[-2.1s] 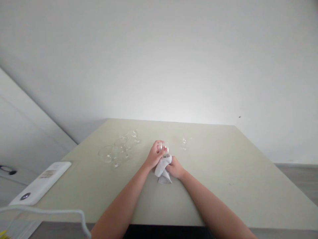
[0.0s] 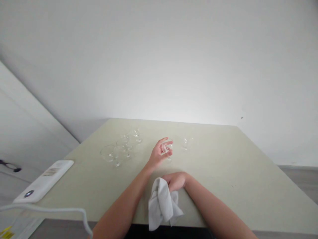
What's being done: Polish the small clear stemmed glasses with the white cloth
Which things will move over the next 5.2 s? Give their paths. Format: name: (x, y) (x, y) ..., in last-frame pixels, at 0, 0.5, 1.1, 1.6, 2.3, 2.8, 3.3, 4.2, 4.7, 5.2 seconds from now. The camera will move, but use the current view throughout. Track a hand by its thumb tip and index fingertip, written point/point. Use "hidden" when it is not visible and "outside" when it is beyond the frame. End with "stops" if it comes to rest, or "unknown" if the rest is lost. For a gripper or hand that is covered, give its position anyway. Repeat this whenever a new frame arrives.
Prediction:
white cloth: (162, 202) (163, 201) (162, 200) (162, 200) (163, 200) (162, 200) (162, 200) (166, 165) (166, 170) (168, 171)
small clear stemmed glass: (167, 149) (178, 159) (186, 153) stops
small clear stemmed glass: (136, 135) (136, 135) (136, 135) (136, 135) (136, 135) (136, 135) (136, 135) (163, 148) (165, 151) (165, 153)
left hand: (171, 153)/(167, 139) (179, 165)/(178, 159) (180, 167)/(186, 164) (179, 165)/(186, 162) (178, 164)/(185, 161) (159, 143)/(155, 138) (147, 139)/(136, 136) (159, 147)/(163, 144) (163, 149)/(164, 148) (165, 151)/(164, 152)
right hand: (163, 201)/(163, 201) (161, 197)/(159, 195) (163, 196)/(161, 194) (161, 196)/(162, 194) (161, 195)/(162, 195) (162, 199)/(158, 196) (161, 198)/(158, 195) (166, 155)/(169, 148) (165, 158)/(165, 152) (166, 156)/(165, 154)

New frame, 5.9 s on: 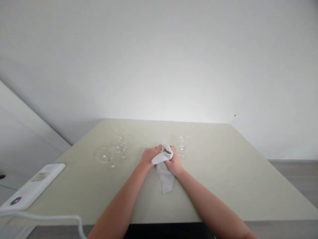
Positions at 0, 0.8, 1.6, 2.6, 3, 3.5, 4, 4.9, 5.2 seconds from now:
white cloth: (164, 166) (163, 170) (163, 164) (162, 173) (161, 169) (162, 173) (162, 170) (162, 173) (163, 177)

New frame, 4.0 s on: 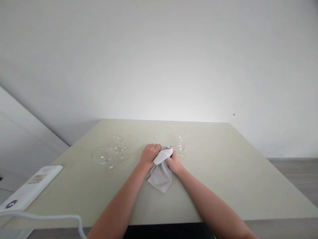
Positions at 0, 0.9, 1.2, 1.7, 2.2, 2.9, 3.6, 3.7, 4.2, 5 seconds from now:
white cloth: (161, 171) (161, 173) (163, 177) (165, 177) (166, 174) (166, 178) (165, 177) (165, 177) (164, 176) (163, 173)
small clear stemmed glass: (163, 151) (160, 156) (162, 158) (162, 158) (165, 158) (162, 158) (162, 159) (161, 159) (162, 157) (153, 145)
left hand: (160, 151)/(160, 150) (157, 154)/(159, 153) (158, 156)/(160, 154) (159, 157)/(161, 155) (158, 156)/(162, 154) (158, 157)/(160, 155) (156, 157)/(159, 155) (157, 157)/(159, 155) (156, 157)/(160, 155) (164, 146)/(162, 145)
right hand: (164, 155)/(163, 151) (161, 160)/(161, 153) (163, 159)/(163, 159) (164, 160)/(166, 161) (166, 159)/(167, 159) (162, 161)/(162, 161) (163, 161)/(163, 162) (162, 162)/(162, 162) (164, 159)/(162, 159) (164, 155)/(162, 150)

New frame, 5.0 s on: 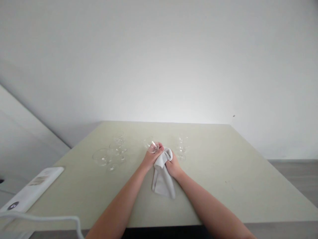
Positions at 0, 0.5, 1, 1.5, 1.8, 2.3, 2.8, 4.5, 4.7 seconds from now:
white cloth: (163, 175) (164, 178) (162, 181) (160, 183) (160, 181) stops
small clear stemmed glass: (153, 147) (160, 150) (159, 150) (160, 150) (158, 148) (159, 148) (161, 149) (154, 147) (153, 146)
left hand: (164, 148)/(162, 147) (168, 154)/(168, 148) (168, 156)/(165, 145) (157, 146)/(160, 142) (161, 146)/(161, 142) (158, 146)/(159, 142) (162, 148)/(161, 142) (145, 141)/(153, 139) (146, 142)/(152, 139)
right hand: (164, 156)/(162, 152) (163, 159)/(160, 155) (161, 164)/(158, 161) (157, 162)/(157, 167) (158, 162)/(158, 165) (159, 161)/(158, 164) (158, 162)/(157, 164) (161, 158)/(165, 154) (160, 159)/(162, 157)

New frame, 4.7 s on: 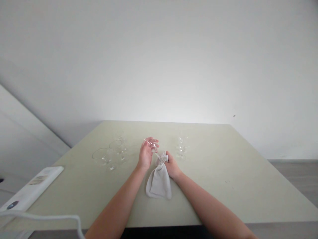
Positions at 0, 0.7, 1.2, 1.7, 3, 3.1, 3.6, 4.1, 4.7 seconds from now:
white cloth: (160, 179) (156, 177) (157, 177) (156, 175) (159, 184) (160, 185) (159, 185) (163, 195) (163, 195)
small clear stemmed glass: (153, 146) (155, 148) (155, 148) (156, 149) (154, 149) (154, 149) (153, 147) (158, 148) (159, 149)
left hand: (146, 141)/(152, 139) (157, 149)/(154, 140) (158, 149)/(155, 140) (159, 149)/(156, 140) (158, 148)/(154, 140) (159, 148)/(153, 139) (158, 146)/(151, 138) (163, 149)/(158, 140) (166, 153)/(161, 142)
right hand: (160, 159)/(161, 157) (163, 153)/(158, 158) (160, 157)/(159, 159) (162, 159)/(162, 153) unknown

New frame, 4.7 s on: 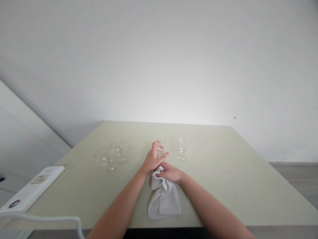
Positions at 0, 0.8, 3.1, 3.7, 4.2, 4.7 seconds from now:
white cloth: (163, 196) (174, 206) stops
small clear stemmed glass: (160, 150) (166, 157) (181, 163) stops
left hand: (167, 153)/(161, 143) (168, 162)/(169, 156) (172, 166)/(178, 168) (150, 144)/(140, 141) (146, 144)/(127, 144) (139, 143)/(124, 144)
right hand: (154, 176)/(153, 172) (158, 194)/(158, 194) (159, 193)/(157, 192) stops

